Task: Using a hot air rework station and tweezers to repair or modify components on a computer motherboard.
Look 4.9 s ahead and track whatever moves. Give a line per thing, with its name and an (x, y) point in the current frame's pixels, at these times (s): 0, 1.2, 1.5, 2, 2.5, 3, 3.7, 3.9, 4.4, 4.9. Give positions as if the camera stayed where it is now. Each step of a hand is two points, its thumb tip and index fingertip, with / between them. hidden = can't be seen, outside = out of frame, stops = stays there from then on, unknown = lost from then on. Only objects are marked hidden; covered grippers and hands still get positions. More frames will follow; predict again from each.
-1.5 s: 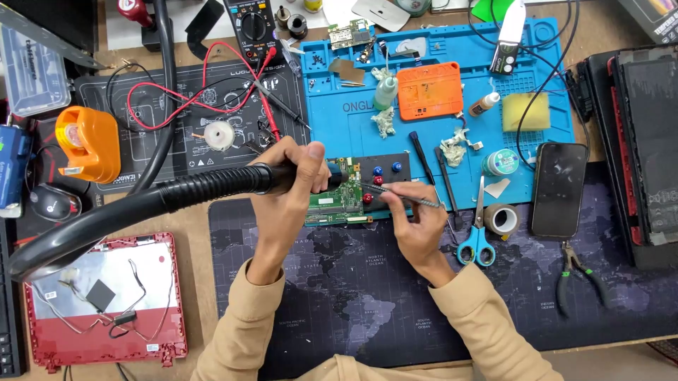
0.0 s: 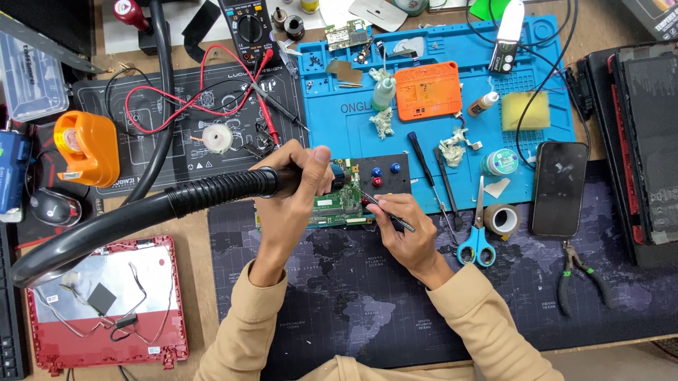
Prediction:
black hot air gun with hose: (284, 180) (301, 166) (300, 167) (298, 167) (295, 165) (296, 165) (295, 165) (294, 163) (306, 160) (307, 161)
metal tweezers: (387, 212) (401, 175) (400, 175) (398, 175) (394, 174) stops
left hand: (326, 148)/(321, 189) (354, 141)/(344, 178) (354, 142)/(342, 179) (352, 141)/(340, 178) (350, 139)/(338, 177) (350, 138)/(338, 177) (348, 138)/(338, 177) (348, 136)/(338, 175) (355, 136)/(341, 175) (355, 137)/(340, 175)
right hand: (369, 205)/(379, 205) (392, 175)/(393, 171) (391, 175)/(392, 173) (390, 176)/(391, 173) (384, 173)/(385, 171) (381, 174)/(383, 172) (380, 174)/(383, 171) (383, 174)/(385, 171) (381, 174)/(387, 172) (376, 176)/(382, 174)

